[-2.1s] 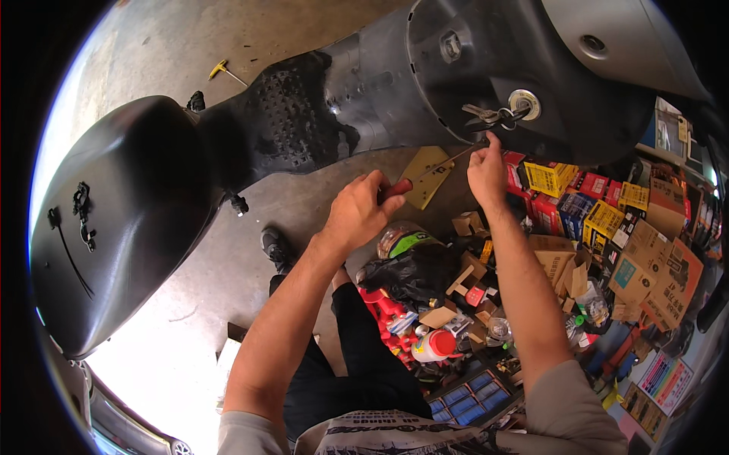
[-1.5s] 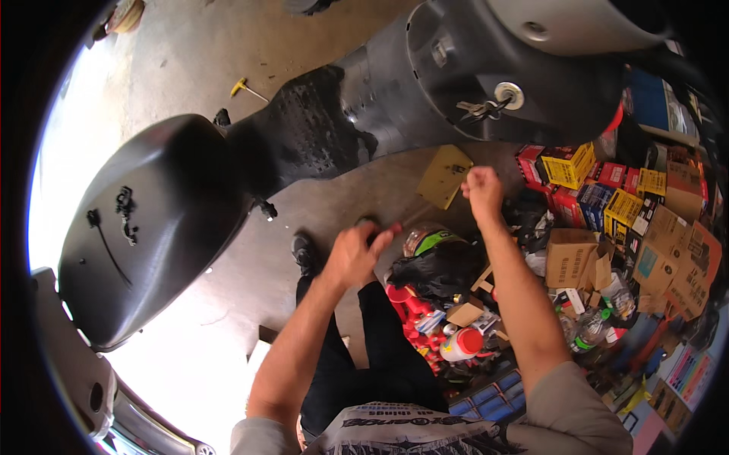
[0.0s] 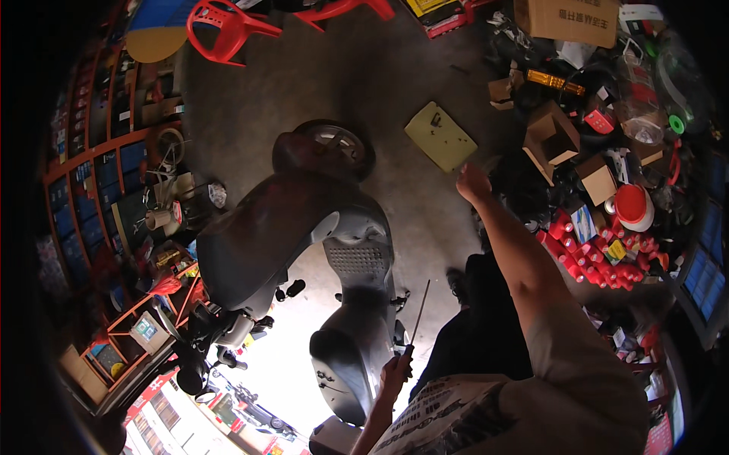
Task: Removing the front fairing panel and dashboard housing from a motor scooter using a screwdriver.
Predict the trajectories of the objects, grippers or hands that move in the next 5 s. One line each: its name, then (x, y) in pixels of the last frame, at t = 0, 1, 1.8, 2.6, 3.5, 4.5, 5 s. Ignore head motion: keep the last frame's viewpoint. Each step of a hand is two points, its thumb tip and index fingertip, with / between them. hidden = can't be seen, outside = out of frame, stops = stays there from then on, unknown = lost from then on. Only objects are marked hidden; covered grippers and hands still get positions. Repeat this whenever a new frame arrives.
red-handled screwdriver: (411, 341) (426, 255) (400, 81) hidden (294, 82) hidden hidden
left hand: (407, 355)/(412, 363) (375, 302)/(381, 294) (401, 260)/(406, 259) (351, 168)/(360, 168) (322, 182)/(323, 179) (334, 153)/(330, 153) (313, 163)/(317, 163)
right hand: (459, 177)/(462, 174) (400, 273)/(403, 275) (354, 78)/(354, 79) (292, 52)/(297, 53) (273, 89)/(275, 86) (263, 243)/(270, 251) (259, 261)/(264, 269)

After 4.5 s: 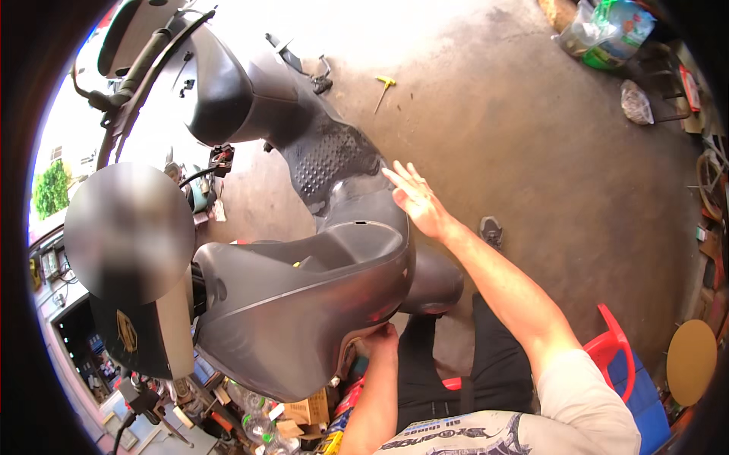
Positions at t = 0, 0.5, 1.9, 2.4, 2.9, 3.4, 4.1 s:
left hand: (360, 318)/(369, 314) (363, 319)/(369, 311) (335, 331)/(336, 316) (357, 310)/(357, 293) (387, 295)/(382, 285) (389, 294)/(391, 286) (386, 292)/(396, 281)
right hand: (396, 199)/(393, 173) (399, 152)/(397, 125) (293, 231)/(298, 169) (240, 185)/(260, 150) (293, 114)/(311, 93) (410, 185)/(410, 155) (309, 369)/(319, 359)

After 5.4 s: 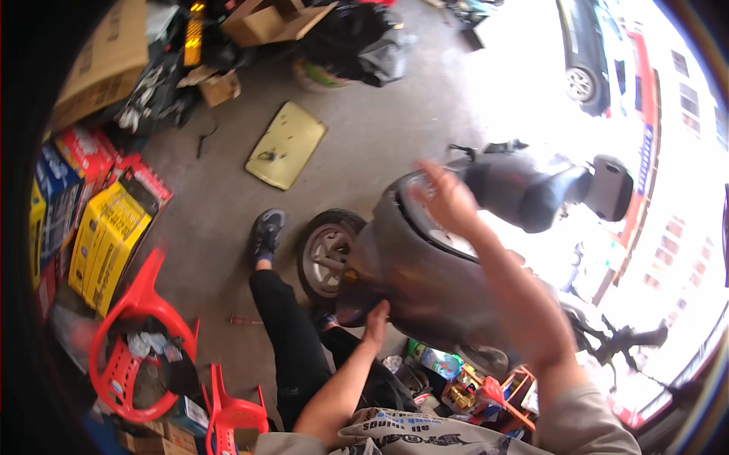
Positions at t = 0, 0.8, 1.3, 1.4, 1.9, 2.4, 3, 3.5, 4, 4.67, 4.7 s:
gray front fairing panel with headlight: (433, 290) (431, 292) (437, 295) (446, 302) (455, 303) (461, 312) (452, 300) (459, 313) (435, 350) (397, 401) (397, 402)
left hand: (382, 302)/(388, 302) (352, 289)/(362, 283) (367, 294)/(378, 289) (365, 294)/(376, 284) (353, 285)/(363, 278) (357, 296)/(370, 281) (343, 282)/(346, 280) (347, 288)/(358, 277) (314, 298)/(328, 289) (265, 339)/(280, 328) (264, 338)/(279, 327)
right hand: (409, 194)/(417, 169) (542, 282)/(545, 266) (542, 215)/(556, 200) (538, 216)/(556, 199) (530, 348)/(545, 334) (522, 349)/(533, 339) (507, 338)/(507, 332) (503, 339)/(496, 340) (493, 361)/(487, 367) (456, 400)/(446, 413) (454, 401)/(445, 415)

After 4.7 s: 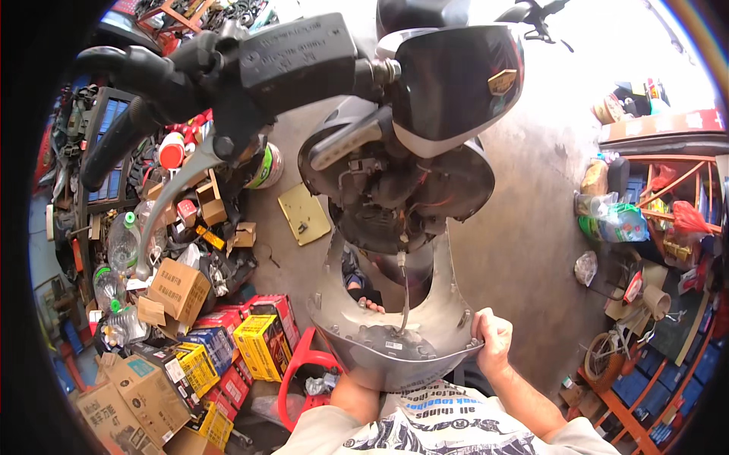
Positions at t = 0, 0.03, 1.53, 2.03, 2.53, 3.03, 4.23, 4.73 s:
gray front fairing panel with headlight: (394, 339) (394, 341) (414, 350) (412, 348) (413, 351) (412, 353) (415, 360) (365, 368)
headlight cable with white connector: (402, 262) (402, 262) (402, 262) (405, 261) (421, 268) (424, 271) hidden hidden
left hand: (350, 330)/(360, 316) (349, 330)/(359, 317) (358, 322)/(368, 311) (351, 328)/(360, 318) (353, 330)/(362, 321) (352, 329)/(361, 321) (368, 333)/(378, 329) (302, 360)/(321, 350)
right hand: (486, 313)/(484, 338) (484, 317)/(484, 341) (414, 262)/(403, 270) (417, 258)/(409, 264) (432, 266)/(425, 275) (437, 270)/(431, 281) (430, 405)/(433, 392) (423, 389)/(417, 376)

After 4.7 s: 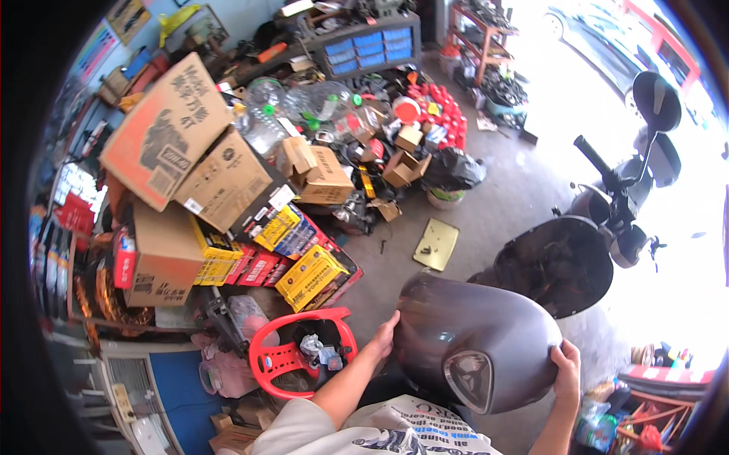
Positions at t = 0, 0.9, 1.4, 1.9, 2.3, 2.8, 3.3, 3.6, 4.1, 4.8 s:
gray front fairing panel with headlight: (478, 341) (464, 301) (451, 288) (431, 232) (391, 149) (377, 148) (373, 159) (372, 161) (382, 162) (373, 158)
left hand: (394, 312)/(409, 320) (419, 305)/(408, 302) (406, 269)/(396, 274) (411, 188)/(399, 188) (383, 137)/(371, 139) (368, 126)/(361, 131) (364, 130)/(357, 132) (368, 133)/(357, 132) (373, 142)/(374, 132) (370, 196)/(374, 184)
right hand: (554, 346)/(546, 343) (555, 322)/(540, 317) (531, 323)/(517, 319) (470, 303)/(463, 305) (425, 302)/(422, 305) (413, 316)/(410, 321) (407, 322)/(403, 326) (405, 325)/(402, 330) (408, 327)/(404, 331) (430, 320)/(426, 322)

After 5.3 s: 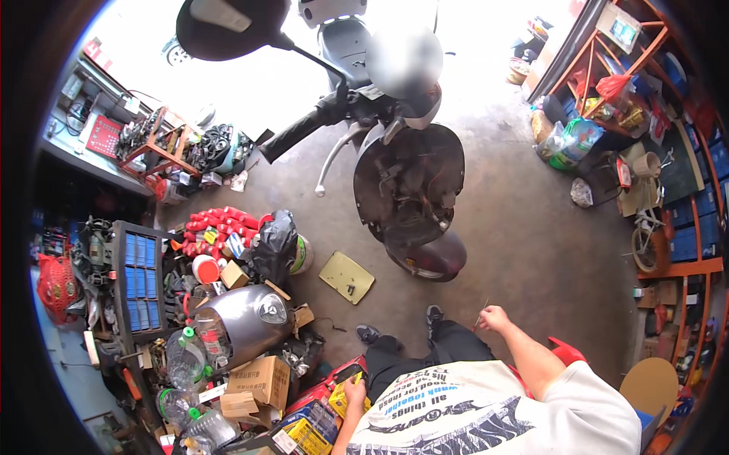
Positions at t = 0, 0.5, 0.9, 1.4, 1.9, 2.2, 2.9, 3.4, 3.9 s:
left hand: (361, 380)/(353, 377) (357, 371)/(354, 367) (337, 388)/(336, 386) (327, 376)/(329, 375) (262, 289)/(264, 291) (220, 229)/(223, 231) (201, 194)/(204, 195) (183, 171)/(185, 173) (173, 175)/(172, 179)
right hand: (480, 313)/(479, 315) (475, 305)/(472, 308) (398, 289)/(399, 291) (304, 239)/(311, 240) (339, 158)/(339, 164) (312, 147)/(313, 149) (293, 130)/(295, 133) (272, 125)/(273, 128) (270, 140)/(269, 142)

